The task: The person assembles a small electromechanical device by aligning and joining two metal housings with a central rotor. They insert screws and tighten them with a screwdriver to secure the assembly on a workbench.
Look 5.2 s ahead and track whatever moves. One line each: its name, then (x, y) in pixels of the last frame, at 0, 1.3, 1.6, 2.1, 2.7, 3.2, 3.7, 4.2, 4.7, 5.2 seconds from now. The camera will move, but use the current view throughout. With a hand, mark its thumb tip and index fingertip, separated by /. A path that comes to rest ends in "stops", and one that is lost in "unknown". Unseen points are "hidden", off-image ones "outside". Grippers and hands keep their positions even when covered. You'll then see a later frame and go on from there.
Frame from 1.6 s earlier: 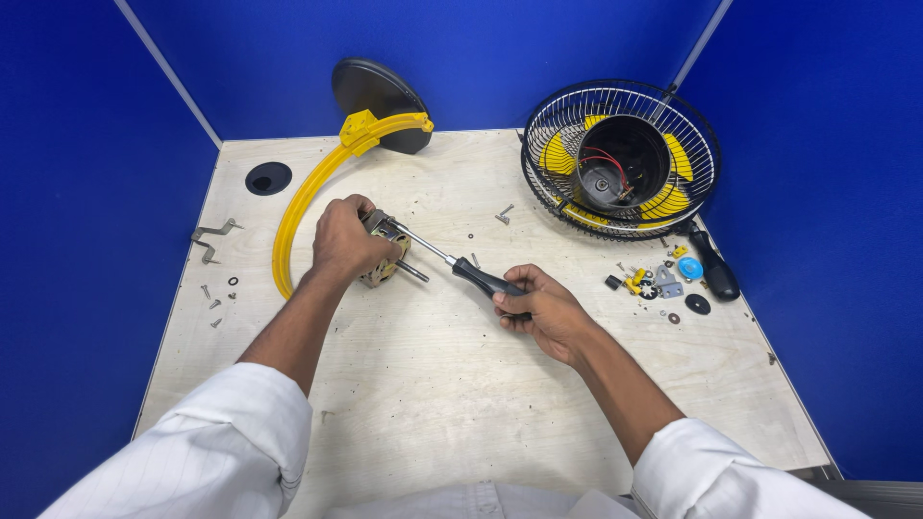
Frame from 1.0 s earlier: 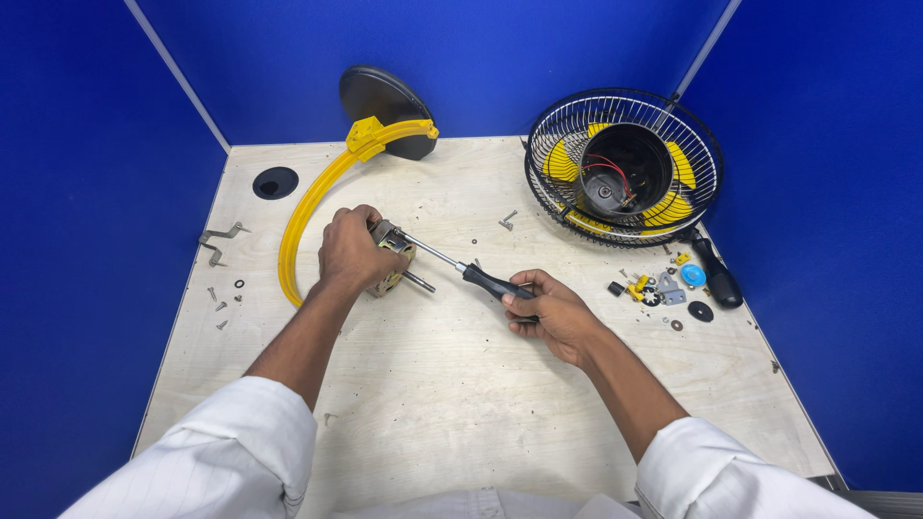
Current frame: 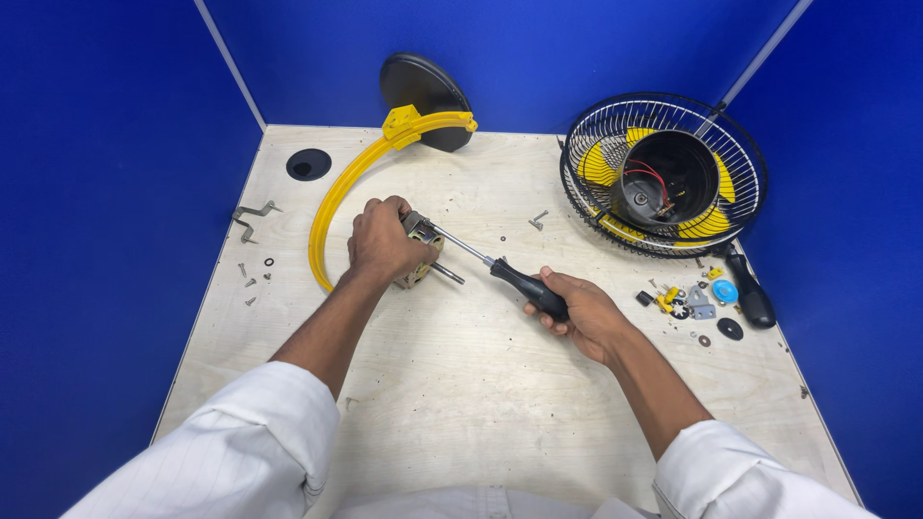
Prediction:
black-handled Phillips screwdriver: (502, 270) (504, 269) (505, 267) (505, 269) (505, 266) (504, 266) (502, 264) (497, 260) (499, 270) (481, 267)
right hand: (544, 268)/(526, 286) (553, 257)/(536, 285) (542, 276)/(536, 283) (532, 289)/(537, 281) (523, 295)/(526, 280) (521, 284)/(513, 274) (510, 288)/(512, 266) (502, 283)/(503, 265) (506, 298)/(516, 274) (482, 305)/(500, 276)

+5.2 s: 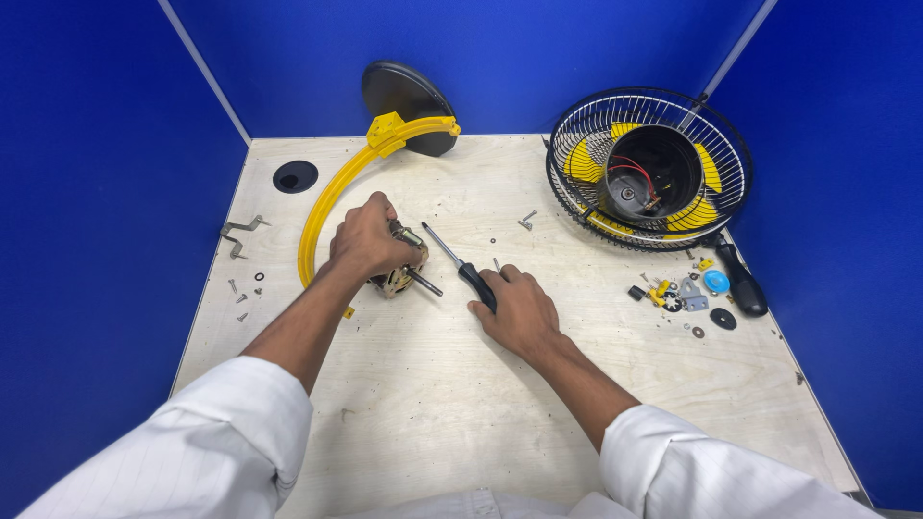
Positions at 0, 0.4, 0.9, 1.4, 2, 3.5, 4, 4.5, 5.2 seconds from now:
metal fan motor with shaft: (398, 259) (403, 262) (396, 270) (385, 275) stops
small silver screw: (496, 264) (496, 264) (496, 264) (496, 264) (496, 264) (486, 239) (461, 234) (440, 247) (413, 253)
tiny metal nut: (492, 239) (492, 239) (492, 239) (498, 249) (508, 248) (481, 240) hidden hidden hidden
left hand: (421, 263)/(391, 222) (421, 279)/(380, 229) (425, 286)/(380, 243) (445, 254)/(446, 238) (459, 252)/(468, 245) (480, 243)/(481, 232) (458, 231)/(457, 227) (374, 226)/(381, 219) (376, 245)/(384, 240)
right hand: (472, 309)/(489, 279) (474, 290)/(488, 280) (488, 250)/(501, 238) (504, 249)/(493, 243) (502, 262)/(515, 246) (491, 232)/(491, 231) (466, 228)/(460, 221) (448, 251)/(445, 243) (419, 256)/(414, 250)

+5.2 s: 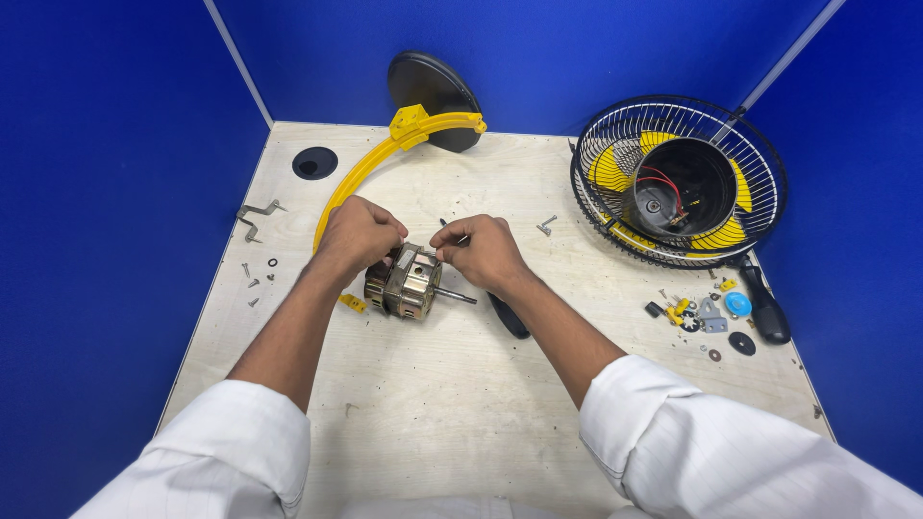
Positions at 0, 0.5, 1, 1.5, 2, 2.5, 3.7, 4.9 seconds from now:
left hand: (396, 242)/(405, 237) (402, 244)/(411, 242) (410, 243)/(411, 238) (421, 248)/(406, 231) (406, 252)/(414, 246) (410, 255)/(412, 252) (407, 254)/(409, 252) (401, 260)/(411, 245)

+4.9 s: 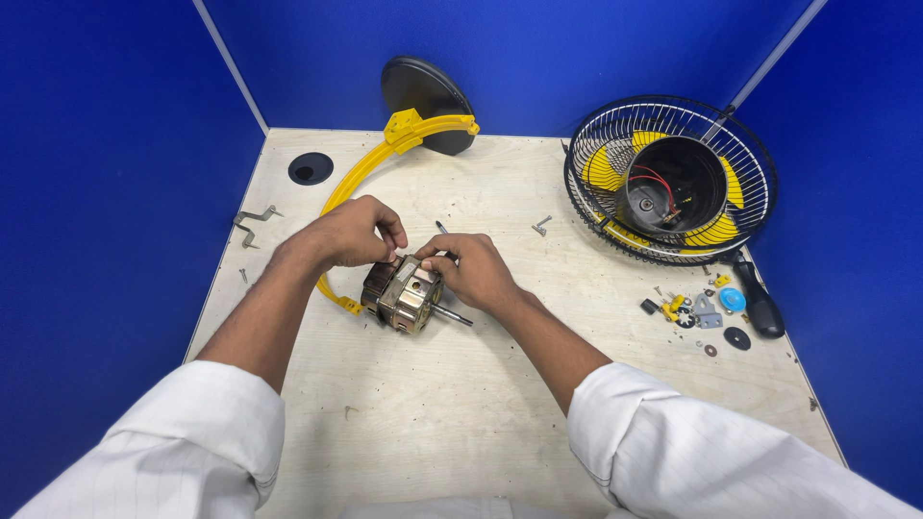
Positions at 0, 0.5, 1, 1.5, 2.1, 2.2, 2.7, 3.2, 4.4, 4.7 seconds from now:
metal fan motor with shaft: (402, 294) (407, 291) (400, 283) (391, 260) stops
black-handled Phillips screwdriver: (477, 281) (477, 281) (473, 274) (481, 294) (480, 296) (481, 296) (484, 294) (483, 287) (492, 265) (492, 264)
left hand: (391, 262)/(401, 247) (425, 310)/(404, 258) (423, 297)/(395, 251) (413, 269)/(391, 226) stops
right hand: (424, 264)/(419, 260) (434, 261)/(433, 256) (471, 331)/(501, 298) (494, 325)/(490, 317) (489, 332)/(489, 315) (492, 332)/(493, 313) (496, 328)/(497, 311) (496, 326)/(501, 293) (544, 266)/(536, 273) (555, 263)/(545, 266)

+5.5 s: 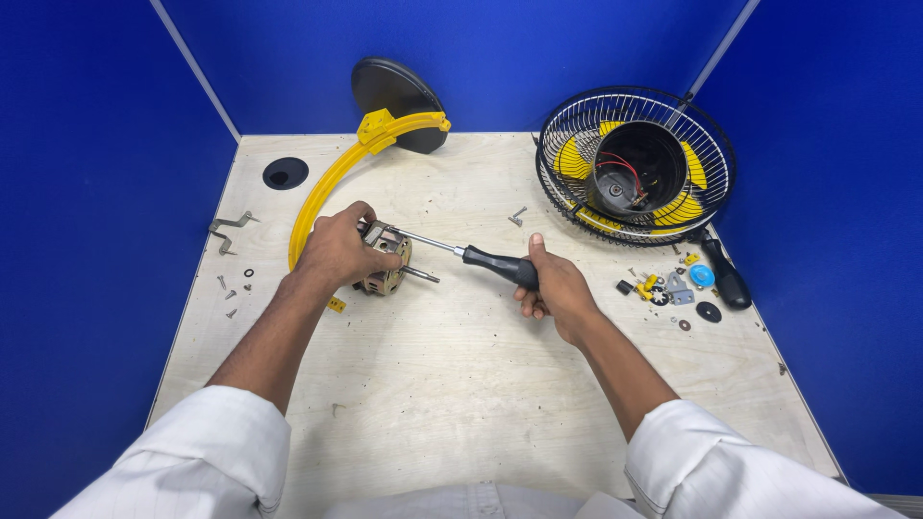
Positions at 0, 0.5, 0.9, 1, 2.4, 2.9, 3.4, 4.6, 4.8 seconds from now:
right hand: (531, 238)/(516, 274) (533, 235)/(514, 265) (517, 252)/(516, 255) (516, 253)/(513, 256) (477, 301)/(488, 271) (493, 284)/(488, 265) (494, 269)/(494, 262) (476, 278)/(478, 261) (484, 282)/(482, 255)

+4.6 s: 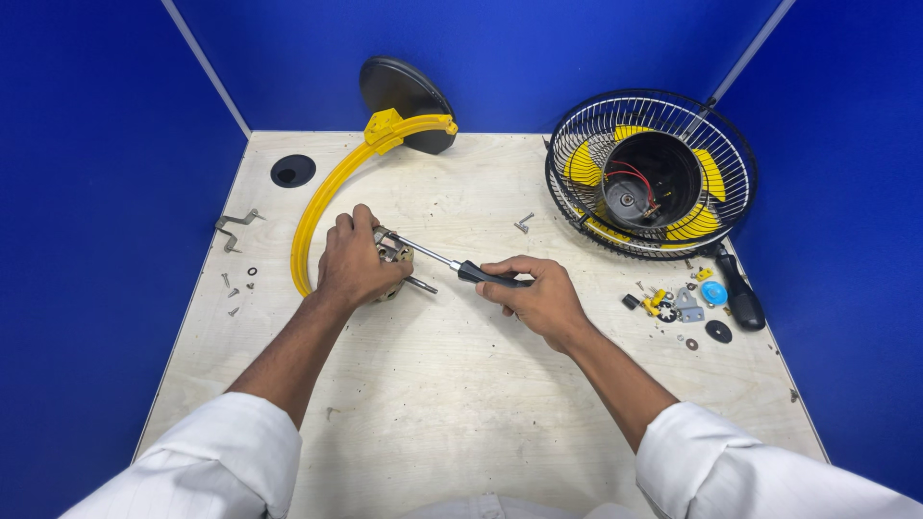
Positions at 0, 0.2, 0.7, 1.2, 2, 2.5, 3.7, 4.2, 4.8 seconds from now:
metal fan motor with shaft: (384, 264) (385, 264) (381, 265) (378, 265) (378, 269) (377, 268) (378, 271) (403, 269) (403, 277)
black-handled Phillips screwdriver: (467, 271) (467, 268) (463, 270) (463, 269) (463, 270) (462, 273) (493, 285) stops
left hand: (409, 275)/(373, 227) (411, 271)/(372, 225) (407, 274)/(370, 228) (406, 268)/(368, 230) (406, 268)/(364, 230) (402, 271)/(359, 223) (405, 268)/(370, 232) (427, 282)/(382, 240) (432, 304)/(390, 245)
right hand: (476, 294)/(478, 276) (484, 298)/(482, 270) (480, 293)/(477, 274) (476, 293)/(477, 267) (471, 294)/(471, 271) (473, 295)/(471, 270) (504, 302)/(510, 284) (498, 310)/(505, 285) (484, 278)/(502, 276)

